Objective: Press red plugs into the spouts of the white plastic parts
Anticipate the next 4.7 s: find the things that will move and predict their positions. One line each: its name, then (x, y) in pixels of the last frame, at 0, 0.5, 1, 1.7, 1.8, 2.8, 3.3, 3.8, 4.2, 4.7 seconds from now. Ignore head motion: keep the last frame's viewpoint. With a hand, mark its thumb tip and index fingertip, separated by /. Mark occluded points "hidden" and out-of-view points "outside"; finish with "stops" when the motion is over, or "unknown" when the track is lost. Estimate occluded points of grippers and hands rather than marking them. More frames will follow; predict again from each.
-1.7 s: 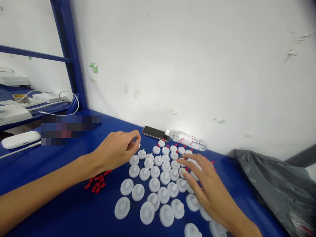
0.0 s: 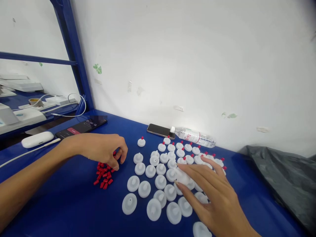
white plastic spout part: (182, 176) (181, 178) (177, 184) (172, 207) (172, 206) (137, 149) stops
small red plug: hidden hidden (167, 176) (166, 219) (167, 219) hidden hidden (140, 145) stops
left hand: (118, 166)/(120, 166) (140, 151)/(140, 154) (170, 176)/(170, 179) outside/(193, 182) outside/(194, 193) (148, 144)/(145, 146) (143, 144)/(143, 146) (114, 156)/(118, 156) (118, 155)/(118, 159) (116, 155)/(117, 156)
right hand: (182, 181)/(179, 168) (181, 183)/(177, 171) (177, 188)/(176, 178) (178, 210)/(171, 210) (178, 210)/(171, 209) (188, 172)/(182, 171) (188, 172)/(180, 168) (186, 172)/(180, 167) (187, 172)/(180, 168) (188, 172)/(184, 170)

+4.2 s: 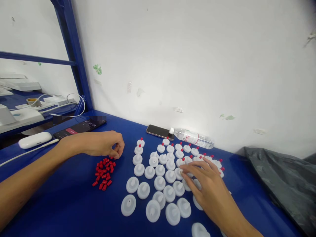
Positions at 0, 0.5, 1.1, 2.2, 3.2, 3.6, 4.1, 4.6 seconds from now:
white plastic spout part: (179, 172) (179, 171) (186, 167) (175, 195) (135, 127) (132, 141) stops
small red plug: hidden hidden (140, 141) (171, 206) (138, 132) (136, 134) (134, 137) (134, 137)
left hand: (117, 156)/(117, 160) (115, 156)/(117, 157) (139, 145)/(139, 146) (174, 220)/(177, 184) (144, 133)/(140, 122) (139, 134)/(138, 138) (132, 135)/(131, 136) (117, 152)/(114, 152)
right hand: (186, 173)/(179, 169) (187, 173)/(183, 171) (189, 175)/(186, 173) (183, 203)/(178, 202) (188, 182)/(179, 174) (182, 178)/(175, 161) (176, 184)/(167, 166) (177, 184)/(168, 167)

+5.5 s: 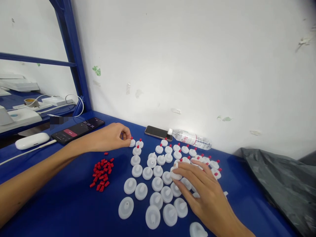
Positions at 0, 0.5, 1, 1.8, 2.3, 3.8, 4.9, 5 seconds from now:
white plastic spout part: (176, 173) (173, 182) (171, 186) (164, 190) (148, 148) (126, 149) stops
small red plug: hidden (153, 156) (163, 180) (161, 207) (149, 153) (127, 144) stops
left hand: (132, 143)/(128, 146) (156, 157)/(157, 157) (167, 185)/(169, 183) (162, 220)/(178, 204) (156, 155)/(156, 144) (110, 146)/(110, 149) (168, 160)/(169, 163) (167, 163)/(169, 165)
right hand: (179, 179)/(173, 173) (176, 186)/(167, 182) (178, 191)/(164, 190) (179, 203)/(172, 215) (184, 193)/(173, 195) (169, 165)/(164, 155) (167, 166)/(168, 156) (167, 167)/(168, 157)

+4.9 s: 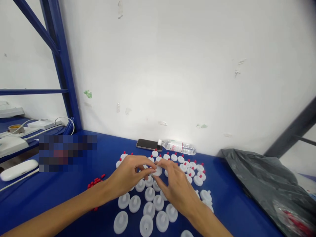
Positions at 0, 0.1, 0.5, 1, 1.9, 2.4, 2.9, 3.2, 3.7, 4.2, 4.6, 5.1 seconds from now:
white plastic spout part: (157, 170) (158, 172) (153, 173) (151, 172) hidden hidden hidden hidden hidden hidden hidden hidden
white plastic spout part: hidden hidden hidden hidden hidden (160, 161) (154, 161) (150, 166) (154, 165) (151, 169) (150, 169) (144, 181)
small red plug: (155, 168) (154, 172) (154, 179) hidden hidden hidden hidden hidden hidden hidden hidden hidden
small red plug: hidden hidden hidden hidden hidden hidden (110, 153) (125, 159) (148, 161) (146, 164) (146, 168) (152, 167)
left hand: (157, 170)/(158, 172) (156, 172)/(158, 174) (158, 187)/(161, 161) (156, 176)/(159, 172) (108, 176)/(102, 180) (113, 158)/(111, 163) (108, 154)/(109, 155) (125, 158)/(127, 159) (148, 162)/(148, 162) (146, 164)/(147, 163) (146, 171)/(146, 166) (146, 202)/(155, 187)
right hand: (157, 176)/(157, 166) (157, 176)/(156, 167) (159, 176)/(153, 174) (156, 174)/(151, 174) (155, 169)/(152, 171) (157, 163)/(156, 161) (155, 165)/(150, 161) (149, 171)/(148, 161) (151, 172)/(152, 162) (149, 175)/(149, 169) (148, 177)/(148, 175) (150, 185)/(143, 193)

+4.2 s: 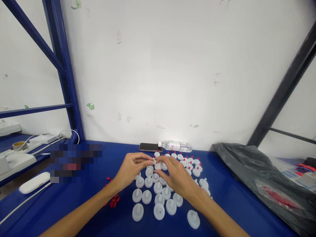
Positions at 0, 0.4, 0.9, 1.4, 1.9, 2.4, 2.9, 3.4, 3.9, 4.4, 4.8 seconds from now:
white plastic spout part: (158, 165) (157, 165) (154, 173) (154, 170) (162, 168) hidden hidden hidden hidden hidden hidden
white plastic spout part: hidden hidden hidden hidden hidden hidden hidden (158, 164) (156, 168) (151, 174) (136, 150)
small red plug: (154, 161) (154, 164) (158, 164) (161, 164) (164, 164) hidden hidden hidden hidden hidden hidden
small red plug: hidden hidden hidden hidden hidden hidden hidden (137, 154) (151, 165) (150, 179) (136, 153)
left hand: (153, 161)/(153, 161) (155, 167)/(153, 163) (159, 187)/(164, 178) (158, 176)/(159, 170) (142, 158)/(143, 161) (137, 162)/(131, 165) (113, 179)/(113, 177) (138, 156)/(138, 157) (152, 166)/(151, 166) (152, 187)/(160, 171) (141, 154)/(141, 146)
right hand: (156, 171)/(156, 165) (157, 172)/(156, 169) (160, 176)/(156, 182) (156, 175)/(153, 175) (163, 166)/(161, 166) (158, 169)/(153, 167) (148, 169)/(144, 165) (157, 167)/(151, 162) (154, 171)/(151, 163) (156, 172)/(148, 175) (153, 172)/(149, 170)

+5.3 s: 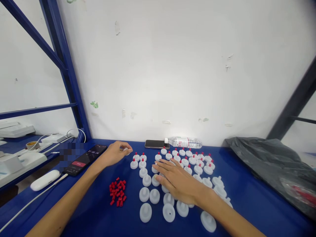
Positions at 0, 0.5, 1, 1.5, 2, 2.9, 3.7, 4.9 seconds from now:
white plastic spout part: (126, 151) (128, 159) stops
white plastic spout part: hidden hidden hidden (160, 165) (160, 168) (153, 168) (156, 160) (159, 164)
small red plug: hidden hidden hidden (149, 161) (156, 166) hidden (156, 154) (160, 159)
left hand: (134, 150)/(133, 149) (128, 157)/(127, 153) (125, 176)/(124, 175) (151, 162)/(150, 164) (158, 168)/(156, 166) (160, 178)/(164, 167) (153, 150)/(156, 151) (142, 153)/(143, 156)
right hand: (156, 178)/(151, 168) (159, 171)/(154, 162) (159, 172)/(153, 161) (161, 170)/(158, 172) (162, 170)/(161, 174) (159, 176)/(155, 181) (161, 171)/(153, 158) (170, 163)/(166, 161)

